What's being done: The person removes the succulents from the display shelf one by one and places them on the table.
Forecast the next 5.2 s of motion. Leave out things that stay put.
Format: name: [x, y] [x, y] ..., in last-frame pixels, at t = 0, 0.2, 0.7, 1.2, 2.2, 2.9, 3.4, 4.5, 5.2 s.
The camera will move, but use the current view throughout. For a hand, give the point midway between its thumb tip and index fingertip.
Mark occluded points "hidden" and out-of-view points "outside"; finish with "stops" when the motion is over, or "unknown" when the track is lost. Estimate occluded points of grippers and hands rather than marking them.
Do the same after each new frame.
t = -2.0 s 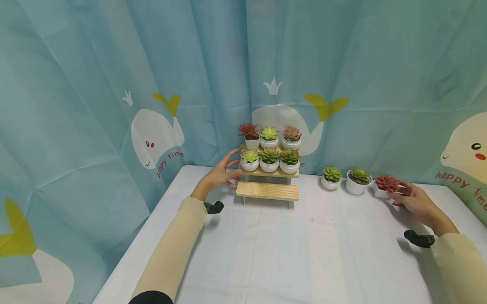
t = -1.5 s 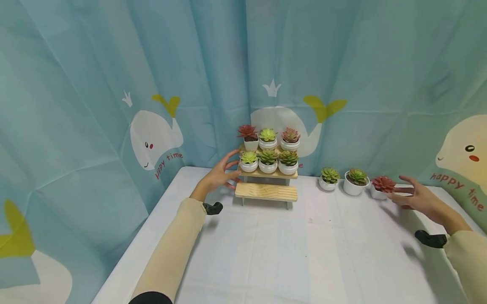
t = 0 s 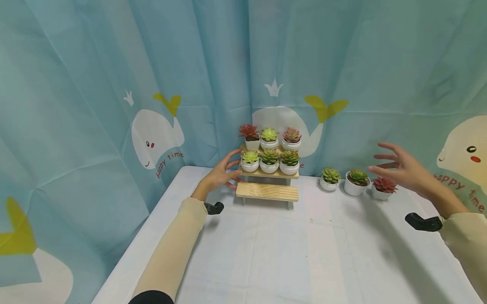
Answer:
dark green succulent in white pot: [289, 162] [289, 162] [289, 162] [289, 162] [289, 162] [289, 162] [289, 162] [293, 162] [304, 161]
right hand: [374, 155] [367, 152] [348, 149] [330, 151] [296, 163] [291, 164] [291, 164] [294, 163] [307, 162]

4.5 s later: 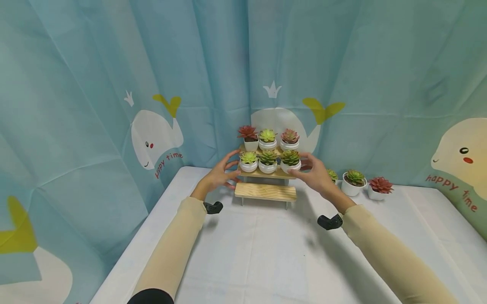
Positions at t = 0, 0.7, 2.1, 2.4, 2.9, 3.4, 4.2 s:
dark green succulent in white pot: [291, 162] [302, 161] [333, 179] [334, 185] [331, 193] [328, 197] [331, 199]
right hand: [292, 163] [305, 162] [338, 182] [338, 186] [334, 194] [331, 199] [333, 201]

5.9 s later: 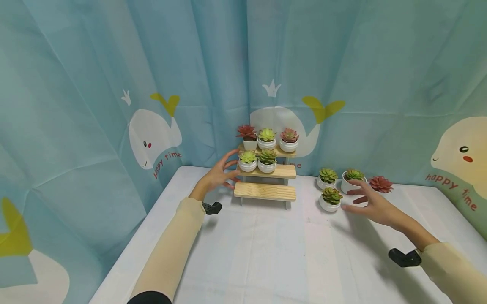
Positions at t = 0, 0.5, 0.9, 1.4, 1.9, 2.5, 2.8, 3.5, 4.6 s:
right hand: [346, 194] [356, 183] [357, 179] [347, 171] [331, 161] [307, 158] [294, 159] [276, 160] [268, 162]

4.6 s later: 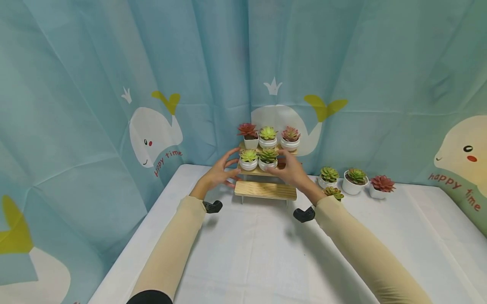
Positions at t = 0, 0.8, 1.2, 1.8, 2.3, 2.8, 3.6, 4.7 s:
green succulent in ribbed white pot: [268, 160] [267, 159] [268, 159] [268, 160] [268, 159] [269, 159] [269, 153] [292, 160]
right hand: [269, 160] [269, 160] [269, 160] [269, 160] [269, 160] [270, 161] [270, 154] [295, 160]

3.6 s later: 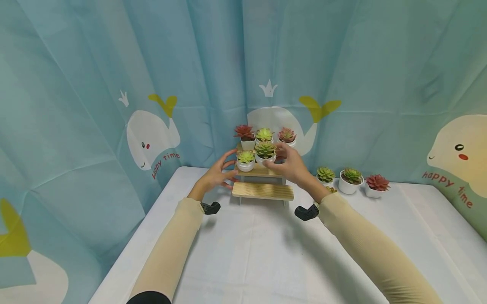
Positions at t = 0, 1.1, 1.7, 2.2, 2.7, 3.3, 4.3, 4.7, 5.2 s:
green succulent in ribbed white pot: [266, 154] [288, 161] [310, 163] [330, 167] [348, 173] [358, 179] [359, 196] [356, 200] [357, 201]
right hand: [266, 155] [291, 160] [313, 164] [333, 168] [351, 174] [360, 183] [360, 198] stops

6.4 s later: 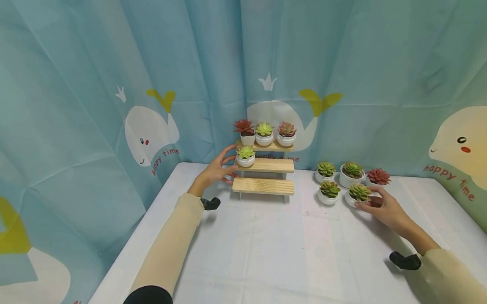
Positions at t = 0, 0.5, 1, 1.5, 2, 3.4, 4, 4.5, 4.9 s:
right hand: [361, 197] [366, 195] [375, 190] [377, 180] [373, 171] [306, 150] [279, 151] [263, 155] [254, 155]

